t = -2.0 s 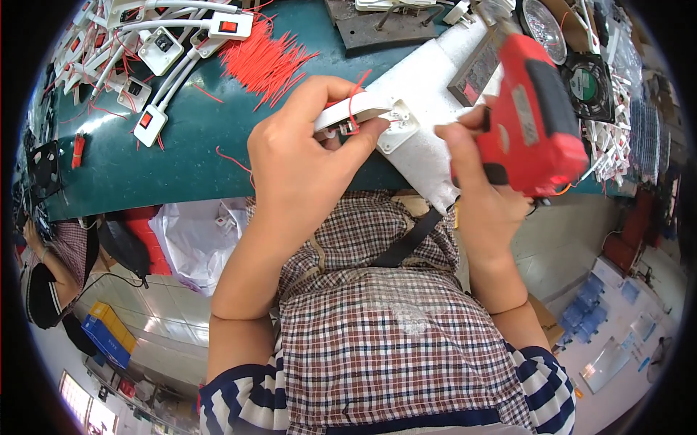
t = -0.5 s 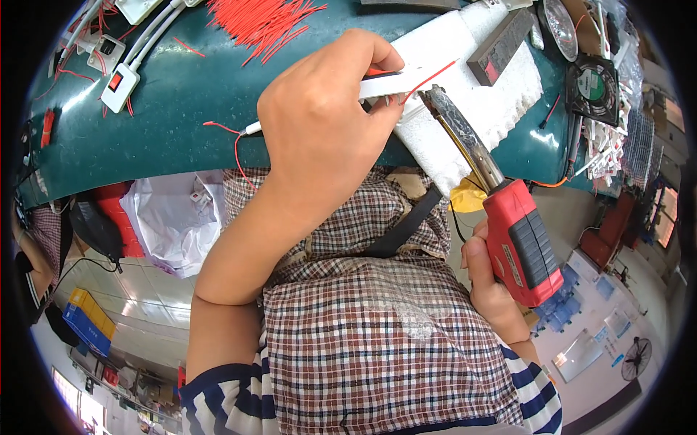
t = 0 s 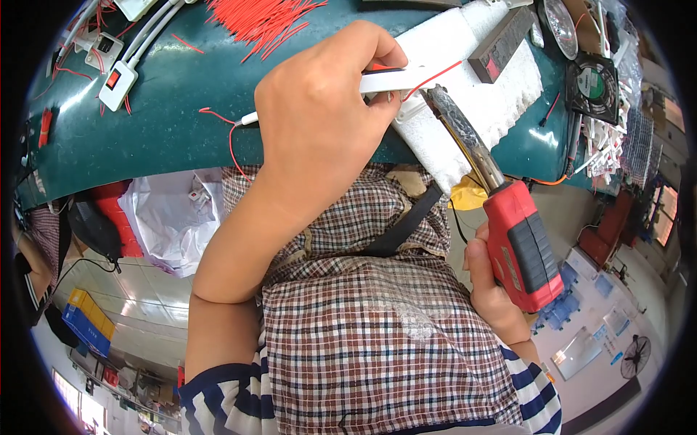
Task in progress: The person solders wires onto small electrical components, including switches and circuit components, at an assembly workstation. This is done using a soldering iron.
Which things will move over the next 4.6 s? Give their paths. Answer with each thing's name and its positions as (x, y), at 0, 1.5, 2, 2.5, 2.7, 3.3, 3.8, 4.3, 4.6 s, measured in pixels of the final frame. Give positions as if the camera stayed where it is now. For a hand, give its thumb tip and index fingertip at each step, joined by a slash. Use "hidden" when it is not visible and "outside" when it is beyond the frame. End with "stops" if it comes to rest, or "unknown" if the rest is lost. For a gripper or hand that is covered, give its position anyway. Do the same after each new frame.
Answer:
red soldering gun: (516, 235) (619, 122) (598, 116) (534, 96) (517, 85) (597, 206) (554, 222) (547, 213) (548, 214)
white switch housing with tube and wires: (390, 80) (391, 85) (386, 81) (376, 81) (366, 73) (369, 82) (367, 85) (374, 84) (382, 85)
white plug base plate: (408, 107) (408, 107) (408, 107) (408, 107) (408, 107) (412, 85) (408, 80) (411, 79) (416, 79)
left hand: (392, 83)/(385, 64) (384, 88)/(380, 65) (382, 86)/(382, 59) (373, 82)/(407, 57) (395, 104)/(409, 89) (396, 100)/(389, 105) (397, 102)/(390, 104) (395, 105)/(395, 103) (402, 107)/(401, 105)
right hand: (465, 242)/(475, 231) (439, 114)/(510, 32) (464, 110)/(524, 60) (455, 106)/(477, 79) (446, 105)/(466, 85) (541, 225)/(560, 174) (505, 233)/(516, 212) (509, 222)/(518, 204) (513, 223)/(524, 199)

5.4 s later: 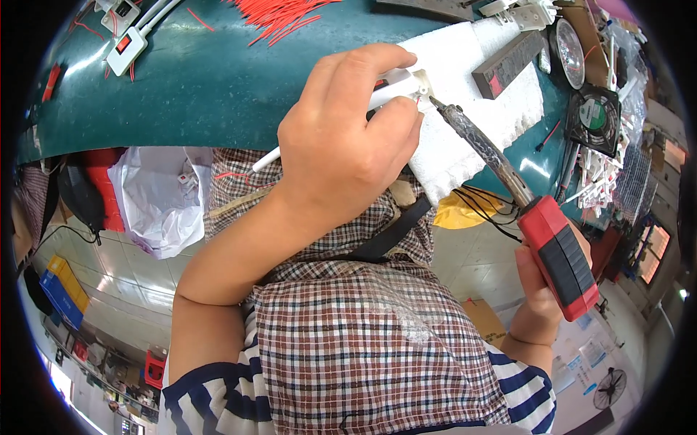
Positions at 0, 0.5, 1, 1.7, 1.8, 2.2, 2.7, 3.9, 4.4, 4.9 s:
red soldering gun: (553, 248) (605, 231) (551, 15) (580, 138) (542, 132) (424, 114) (495, 109) (583, 149) (579, 158) (591, 197)
white switch housing with tube and wires: (388, 89) (380, 81) (373, 78) (141, 125) (120, 153) (147, 184) hidden hidden hidden hidden
white plug base plate: (420, 87) (421, 89) (410, 95) (180, 102) (143, 145) (155, 179) hidden hidden hidden hidden
white plug base plate: hidden hidden hidden (474, 77) (435, 84) (425, 87) (413, 91) (436, 105) stops
white switch housing with tube and wires: (126, 50) (126, 50) (126, 50) (126, 50) (126, 50) (126, 50) (128, 50) (404, 22) (454, 51) (458, 53)
left hand: (404, 114)/(403, 110) (403, 112)/(399, 105) (400, 117)/(388, 93) (195, 124)/(163, 83) (159, 154)/(132, 126) (139, 193)/(121, 174) (142, 54)/(129, 32) (378, 12)/outside (419, 33)/(414, 21) (460, 53)/(453, 36)
right hand: (515, 239)/(529, 232) (558, 218)/(562, 216) (519, 20)/(563, 12) (471, 99)/(515, 79) (439, 107)/(492, 73) (397, 108)/(461, 79) (422, 117)/(462, 79) (459, 123)/(520, 84) (495, 128)/(541, 119) (511, 158)/(558, 148)

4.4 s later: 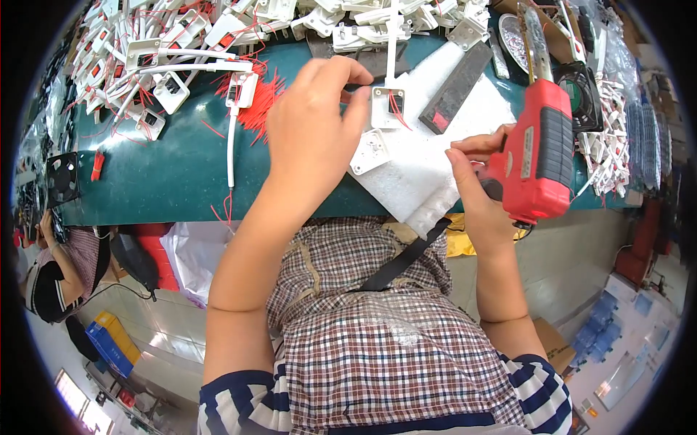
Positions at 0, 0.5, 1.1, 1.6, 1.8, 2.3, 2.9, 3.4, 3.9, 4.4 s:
red soldering gun: (536, 150) (561, 183) (554, 210) (535, 215) (533, 214) (541, 215) (534, 213) (583, 162) (546, 116) (541, 111)
white switch housing with tube and wires: (388, 108) (384, 112) (387, 114) (388, 116) (388, 115) (389, 117) (388, 118) (383, 122) stops
left hand: (365, 100)/(358, 91) (396, 105)/(388, 93) (378, 116)/(379, 106) (378, 119)/(382, 107) (379, 119)/(378, 112) (379, 120)/(378, 113) (380, 122)/(379, 115) (375, 125)/(375, 114) stops
right hand: (447, 156)/(485, 131) (471, 177)/(514, 150) (517, 245)/(514, 199) (489, 239)/(495, 225) (487, 237)/(492, 226) (490, 238)/(499, 215) (489, 237)/(496, 214) (553, 169)/(568, 155) (563, 136)/(564, 115) (565, 128)/(560, 107)

